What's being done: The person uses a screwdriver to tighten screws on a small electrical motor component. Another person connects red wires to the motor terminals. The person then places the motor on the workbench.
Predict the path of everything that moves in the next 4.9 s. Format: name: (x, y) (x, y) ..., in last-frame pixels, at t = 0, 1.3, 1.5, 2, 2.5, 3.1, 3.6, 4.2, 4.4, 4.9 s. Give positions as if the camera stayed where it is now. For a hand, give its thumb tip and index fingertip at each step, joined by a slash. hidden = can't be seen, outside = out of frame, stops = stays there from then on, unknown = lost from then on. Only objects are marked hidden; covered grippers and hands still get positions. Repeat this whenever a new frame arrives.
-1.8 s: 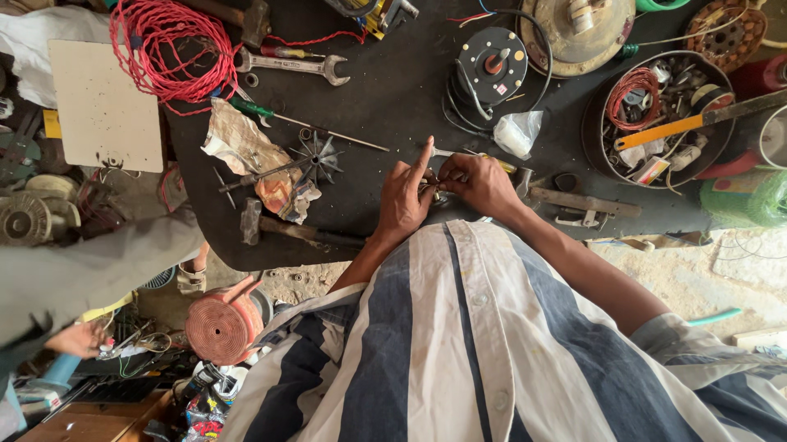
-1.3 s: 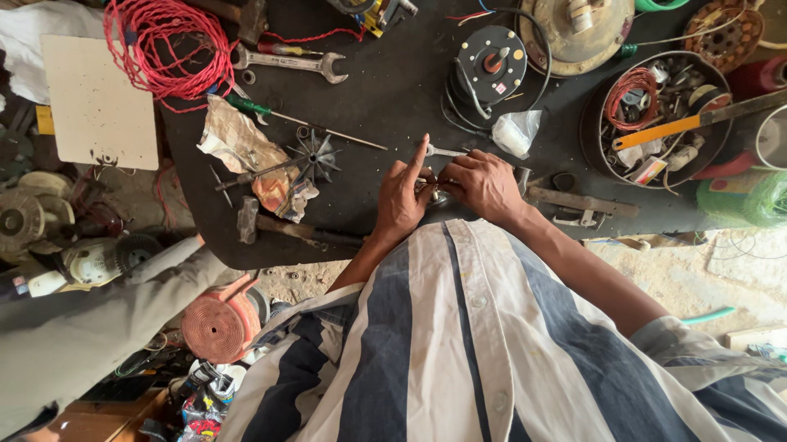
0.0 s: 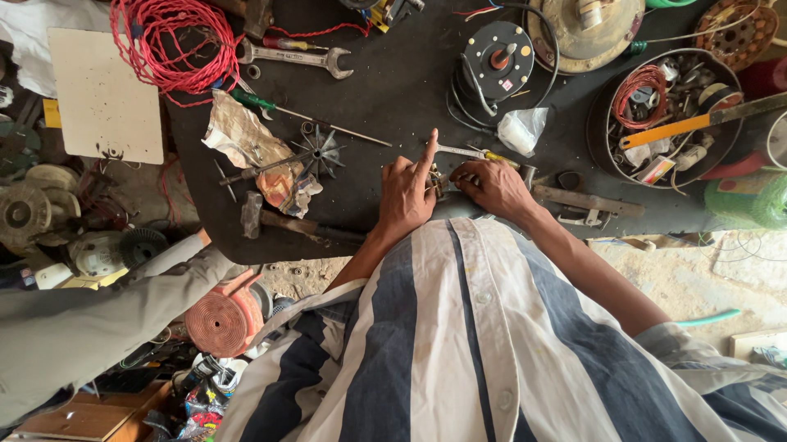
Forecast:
small yellow-handled screwdriver: (494, 157) (500, 160) (495, 176) (496, 180) (493, 180) (486, 176) stops
right hand: (459, 183)/(455, 178) (489, 164)/(494, 153) (483, 181)/(483, 168) (482, 183)/(485, 171) (479, 183)/(480, 173) (478, 184)/(478, 169) (473, 179)/(477, 168) (476, 176)/(481, 166) (479, 185)/(476, 169) (474, 184)/(476, 174)

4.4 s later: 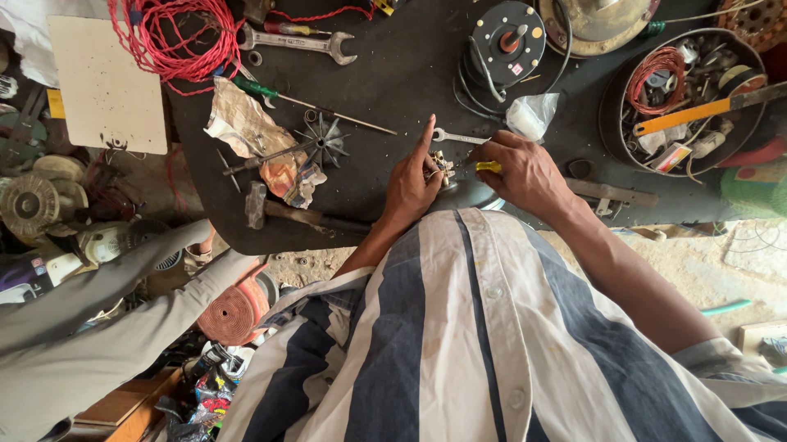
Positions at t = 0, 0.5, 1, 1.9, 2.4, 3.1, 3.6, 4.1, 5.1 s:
small yellow-handled screwdriver: (486, 166) (484, 165) (481, 168) (468, 169) (468, 170) (469, 170) (486, 172) stops
left hand: (440, 175)/(428, 117) (438, 175)/(428, 116) (438, 174)/(425, 112) (440, 173)/(433, 117) (444, 167)/(448, 123) stops
right hand: (481, 175)/(477, 158) (475, 173)/(477, 163) (471, 176)/(476, 163) (463, 175)/(472, 169) (462, 174)/(473, 169) (467, 172)/(476, 171) (476, 177)/(481, 170) stops

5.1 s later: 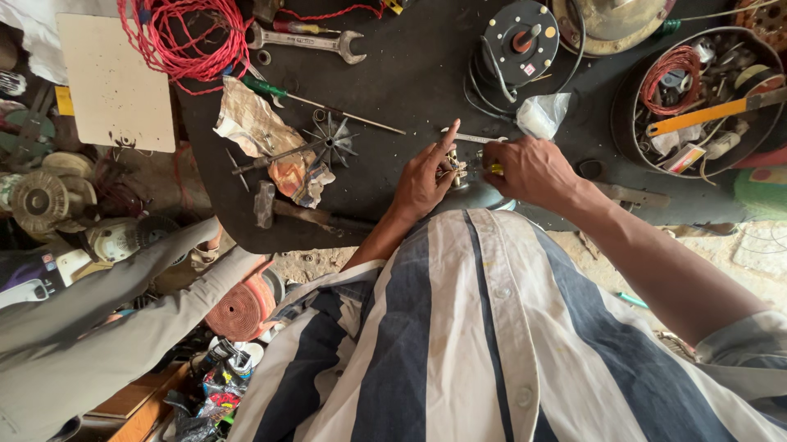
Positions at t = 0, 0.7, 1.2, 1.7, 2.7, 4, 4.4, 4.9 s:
small yellow-handled screwdriver: (493, 168) (482, 169) (477, 168) stops
right hand: (486, 177)/(492, 165) (485, 174)/(495, 170) (484, 171)/(482, 161) (480, 174)/(478, 166) (479, 169)/(479, 168) (479, 170)/(476, 170) (489, 167)/(487, 171) (478, 168)/(478, 170)

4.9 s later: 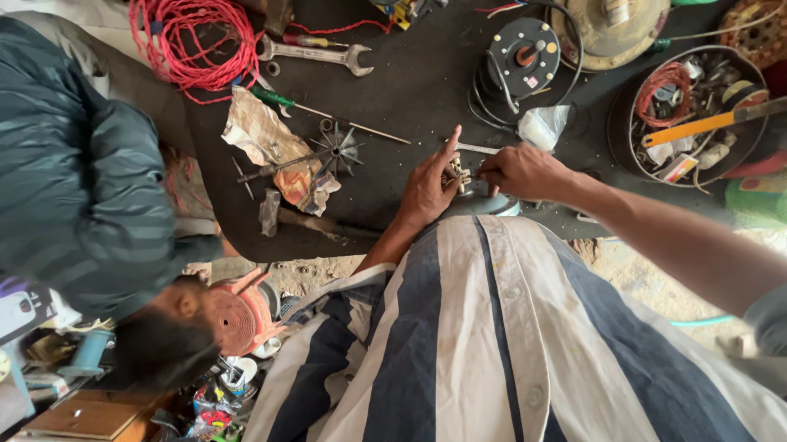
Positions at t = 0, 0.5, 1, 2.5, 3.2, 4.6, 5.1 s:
small motor with brass terminals and grey housing: (460, 178) (458, 187) (450, 190) (441, 191) (434, 189) (440, 187) (456, 193)
small yellow-handled screwdriver: (480, 174) hidden hidden hidden hidden hidden (491, 163)
left hand: (459, 178)/(456, 126) (456, 182)/(461, 137) (431, 199)/(416, 156) (439, 203)/(415, 159) (429, 195)/(409, 148) (429, 188)/(422, 149) (456, 196)/(463, 152)
right hand: (483, 176)/(482, 178) (535, 189)/(531, 175) (482, 191)/(474, 172) (448, 202)/(441, 193) (431, 196)/(433, 189) (457, 196)/(455, 188) (467, 199)/(471, 189)

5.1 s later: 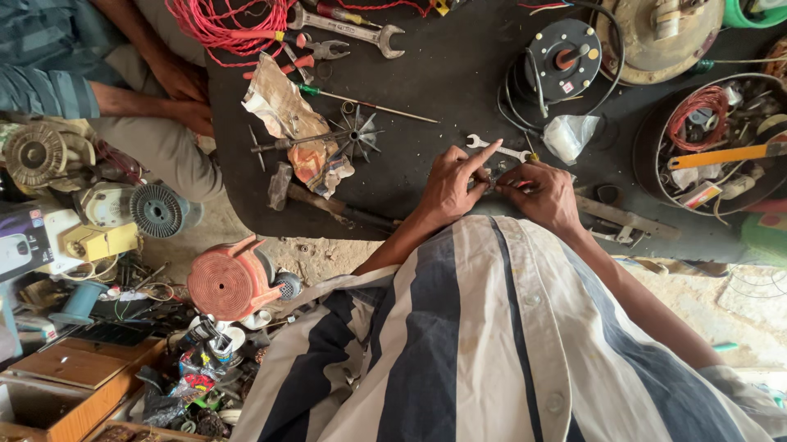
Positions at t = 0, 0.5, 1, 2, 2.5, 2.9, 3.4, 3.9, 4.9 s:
left hand: (486, 185)/(501, 140) (487, 185)/(498, 133) (485, 182)/(496, 130) (486, 183)/(499, 128) (489, 181)/(497, 128) (488, 180)/(497, 129) (489, 183)/(489, 121) (486, 181)/(490, 123) (485, 179)/(497, 127)

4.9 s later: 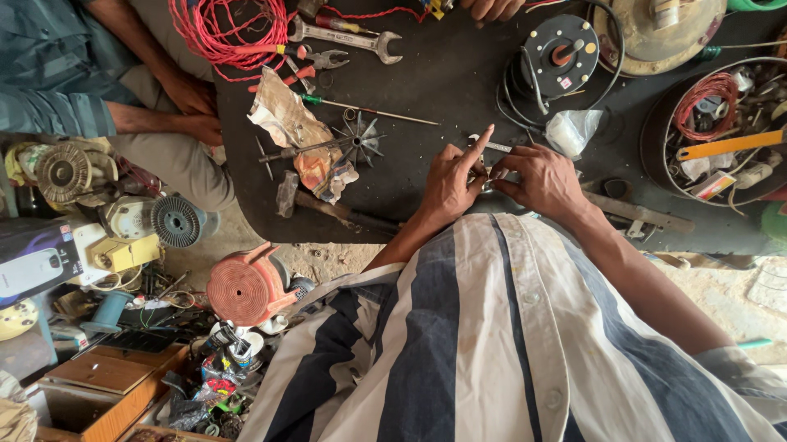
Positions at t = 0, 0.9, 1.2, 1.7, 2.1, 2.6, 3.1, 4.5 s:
small motor with brass terminals and grey housing: (484, 179) (476, 173) (474, 172) (476, 168) (483, 169) (489, 168) (495, 166) (496, 163)
left hand: (484, 180)/(492, 128) (477, 176)/(459, 120) (480, 178)/(461, 133) (486, 182)/(478, 136) (486, 189)/(469, 142) (485, 176)/(469, 133) (487, 169)/(469, 127) (493, 167)/(473, 124)
right hand: (497, 184)/(499, 174) (493, 186)/(495, 178) (493, 183)/(494, 174) (492, 187)/(491, 172) (504, 171)/(494, 166) (497, 168)/(495, 166) (507, 168)/(502, 158) (513, 158)/(498, 162)

